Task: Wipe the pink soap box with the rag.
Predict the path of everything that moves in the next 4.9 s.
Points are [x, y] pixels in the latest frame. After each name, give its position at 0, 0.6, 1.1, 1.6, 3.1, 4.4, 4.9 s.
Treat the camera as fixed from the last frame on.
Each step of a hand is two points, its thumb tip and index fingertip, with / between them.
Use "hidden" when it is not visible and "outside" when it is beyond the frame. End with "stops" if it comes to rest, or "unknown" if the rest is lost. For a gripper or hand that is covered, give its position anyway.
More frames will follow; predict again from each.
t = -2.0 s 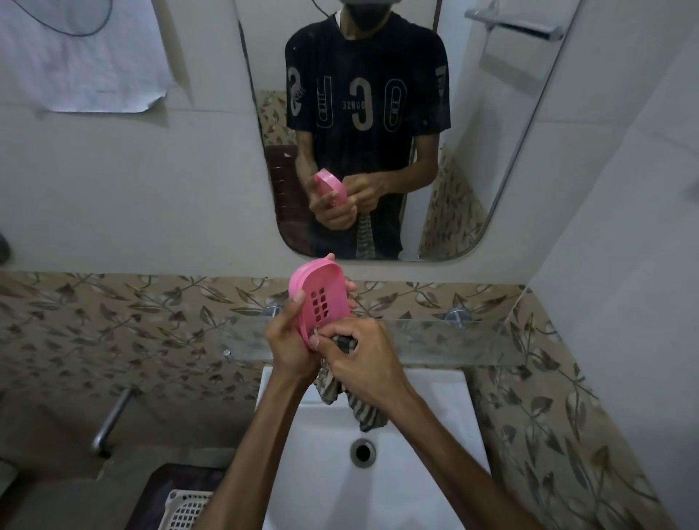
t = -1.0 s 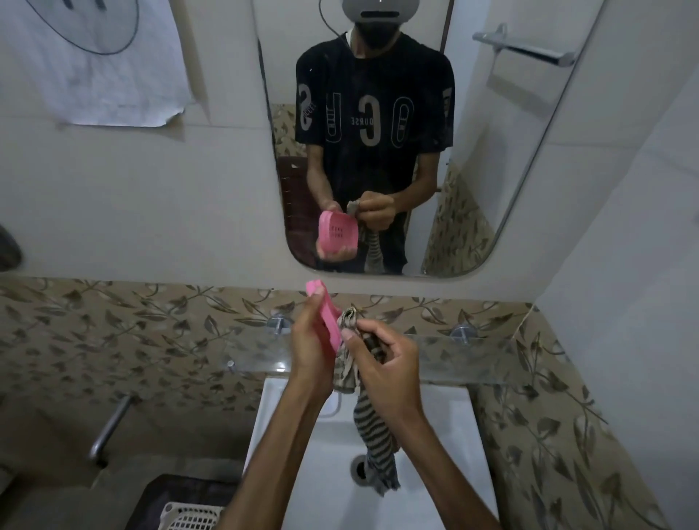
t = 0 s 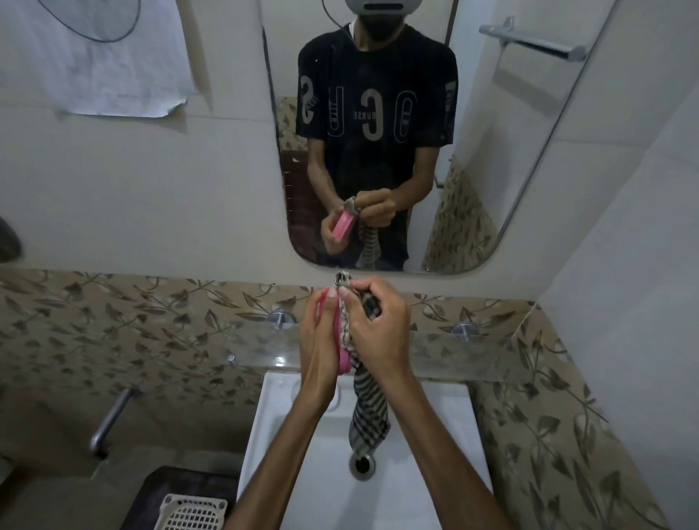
striped rag: [367, 388] [366, 367] [376, 390] [381, 379] [359, 380] [373, 365] [373, 392]
left hand: [333, 294]/[342, 291] [354, 311]/[353, 287] [365, 361]/[373, 298] [367, 363]/[363, 294] [328, 367]/[352, 338] [340, 354]/[343, 323] [341, 341]/[345, 340]
right hand: [345, 291]/[346, 289] [348, 290]/[346, 294] [356, 302]/[354, 304] [350, 311]/[351, 314] [356, 311]/[357, 320] [364, 301]/[364, 307] [335, 329]/[340, 327]

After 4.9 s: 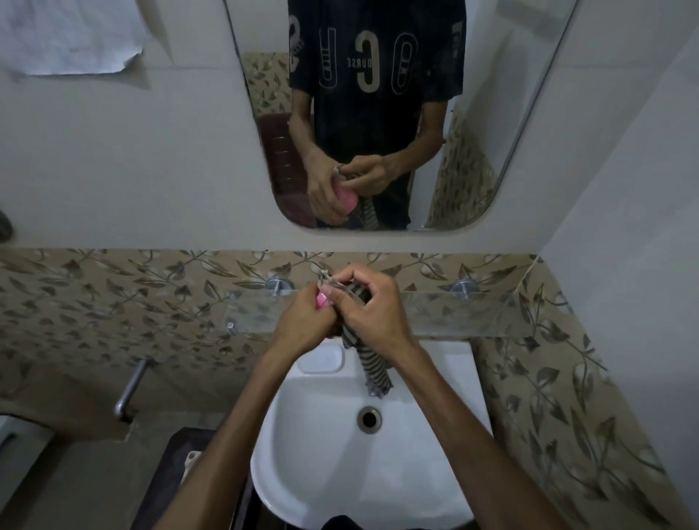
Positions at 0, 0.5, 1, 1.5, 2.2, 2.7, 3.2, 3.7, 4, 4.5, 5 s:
pink slotted soap box: [323, 298] [334, 299] [328, 304] [309, 297] [329, 295] [327, 294] [319, 288] [313, 291] [312, 286] [322, 291] [322, 284]
striped rag: [366, 350] [360, 340] [360, 350] [356, 347] [354, 357] [358, 324] [363, 385] [346, 351] [353, 372] [356, 349] [357, 306]
left hand: [334, 302]/[338, 301] [334, 299]/[333, 318] [334, 302]/[341, 318] [313, 295]/[311, 278] [329, 283]/[323, 276] [307, 260]/[356, 277] [303, 276]/[325, 260] [293, 277]/[310, 255] [295, 279]/[305, 252] [302, 266]/[342, 269] [308, 270]/[342, 260]
right hand: [325, 290]/[331, 288] [345, 275]/[348, 283] [344, 276]/[348, 290] [340, 283]/[340, 294] [349, 288]/[346, 289] [332, 315]/[331, 306] [341, 318]/[341, 308] [332, 311]/[332, 300] [332, 306]/[332, 297] [344, 307]/[346, 295] [347, 291]/[349, 281]

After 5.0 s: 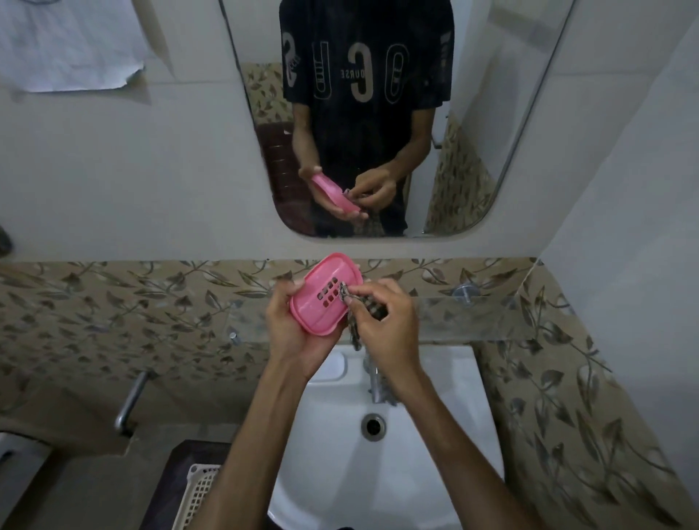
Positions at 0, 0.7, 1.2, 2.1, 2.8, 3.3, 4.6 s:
pink slotted soap box: [325, 293] [328, 284] [327, 280] [323, 273] [315, 278] [312, 275] [336, 275]
striped rag: [360, 314] [352, 322] [340, 390] [341, 368] [360, 371] [354, 348] [373, 370]
left hand: [311, 279]/[344, 268] [317, 274]/[338, 267] [317, 279]/[349, 269] [311, 262]/[342, 270] [296, 259]/[326, 253] [300, 262]/[315, 250] [313, 236]/[335, 246]
right hand: [351, 299]/[352, 289] [328, 316]/[326, 311] [335, 301]/[337, 294] [325, 307]/[324, 291] [330, 310]/[330, 304] [336, 295]/[334, 294] [342, 304]/[335, 296]

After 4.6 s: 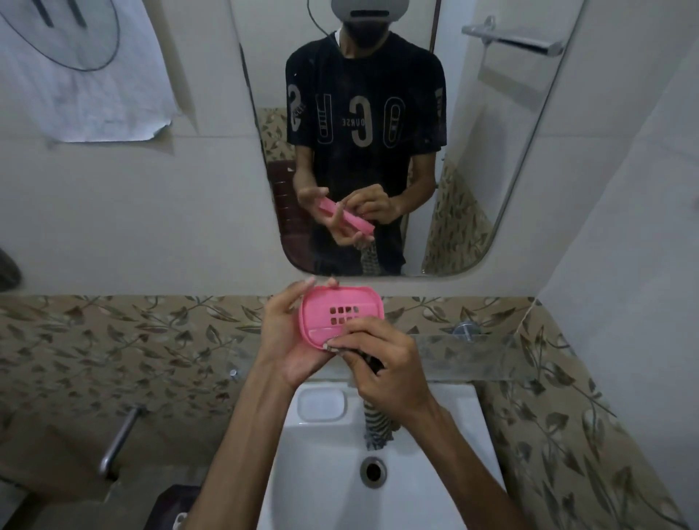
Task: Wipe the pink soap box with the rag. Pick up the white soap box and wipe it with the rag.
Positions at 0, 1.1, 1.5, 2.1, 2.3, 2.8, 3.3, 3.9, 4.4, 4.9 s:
pink slotted soap box: [341, 316] [339, 305] [339, 304] [342, 322] [341, 325] [339, 323] [329, 359] [316, 421] [327, 409] [332, 409]
striped rag: [377, 413] [360, 388] [354, 420] [371, 365] [367, 387] [355, 403] [362, 424] [360, 465] [345, 471] [343, 471]
white soap box: [322, 404] [322, 404] [322, 404] [322, 404] [322, 404] [322, 404] [322, 404] [322, 404] [322, 404] [303, 401]
left hand: [319, 277]/[340, 287] [318, 288]/[341, 269] [317, 294]/[338, 272] [329, 305]/[345, 281] [329, 309]/[339, 284] [339, 319]/[343, 294] [350, 364]/[337, 326] [326, 452]/[307, 392] [309, 420]/[302, 379] [299, 423]/[287, 388]
right hand: [346, 345]/[339, 336] [331, 332]/[334, 330] [324, 331]/[325, 329] [365, 284]/[365, 284] [368, 310]/[367, 310] [347, 334]/[344, 333] [349, 347]/[339, 356] [336, 415]/[337, 428] [336, 420]/[342, 430] [343, 423]/[342, 437]

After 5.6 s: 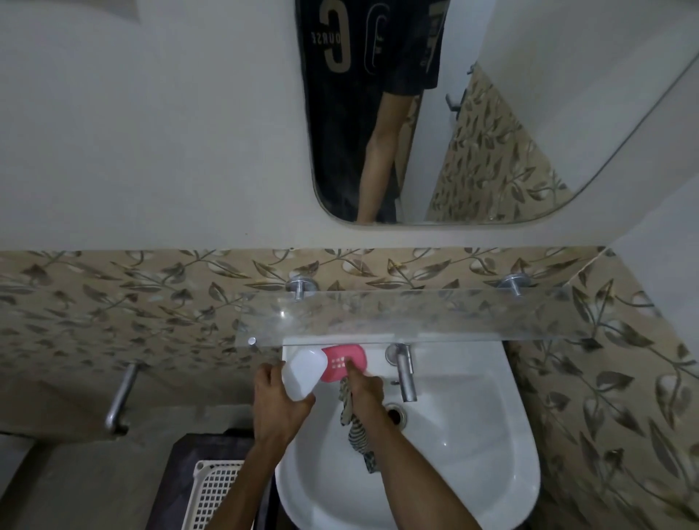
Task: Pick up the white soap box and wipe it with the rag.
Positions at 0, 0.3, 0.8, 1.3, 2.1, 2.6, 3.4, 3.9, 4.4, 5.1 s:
pink slotted soap box: [343, 362] [353, 374] stops
striped rag: [356, 424] [366, 404] [392, 413] [403, 439] [406, 431] [386, 420] [391, 413] [384, 346] [391, 335] [391, 324]
white soap box: [304, 373] [313, 372] [361, 386] [386, 409] [384, 394] [363, 366] [337, 375] [361, 350] [359, 310] [372, 307]
left hand: [313, 403]/[286, 370] [326, 402]/[294, 368] [391, 403]/[352, 359] [398, 405]/[383, 367] [389, 391]/[398, 364] [374, 359]/[379, 333] [343, 366]/[340, 336] [365, 351]/[382, 321] [366, 318]/[362, 286] [381, 311]/[381, 278]
right hand: [349, 357]/[350, 381] [358, 364]/[357, 370] [373, 374]/[376, 366] [381, 388]/[381, 383] [387, 363]/[400, 401] [379, 389]/[370, 383] [401, 373]/[383, 365] [378, 342]/[376, 327] [367, 321]/[361, 317] [372, 318]/[371, 324]

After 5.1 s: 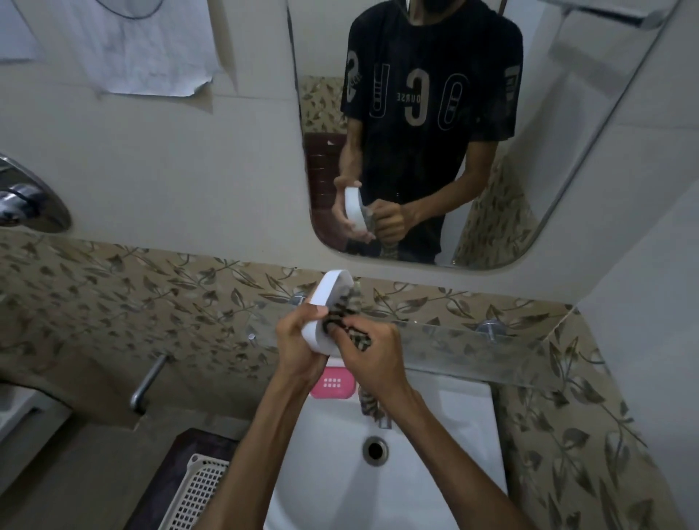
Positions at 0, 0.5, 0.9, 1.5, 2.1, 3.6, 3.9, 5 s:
striped rag: [352, 333] [347, 383] [351, 342] [367, 385] [354, 408] [354, 304] [359, 395] [387, 387]
white soap box: [328, 310] [335, 301] [336, 308] [336, 304] [340, 300] [341, 308] [344, 309] [326, 311]
left hand: [333, 313]/[349, 296] [337, 308]/[336, 275] [341, 296]/[350, 301] [345, 299]/[358, 293] [349, 297]/[357, 273] [351, 312]/[366, 275] [351, 310]/[362, 274] [309, 292]/[339, 283]
right hand: [336, 325]/[336, 331] [338, 334]/[326, 350] [329, 345]/[331, 335] [339, 333]/[336, 347] [340, 330]/[333, 340] [347, 309]/[352, 324] [343, 315]/[347, 323] [349, 308]/[358, 329]

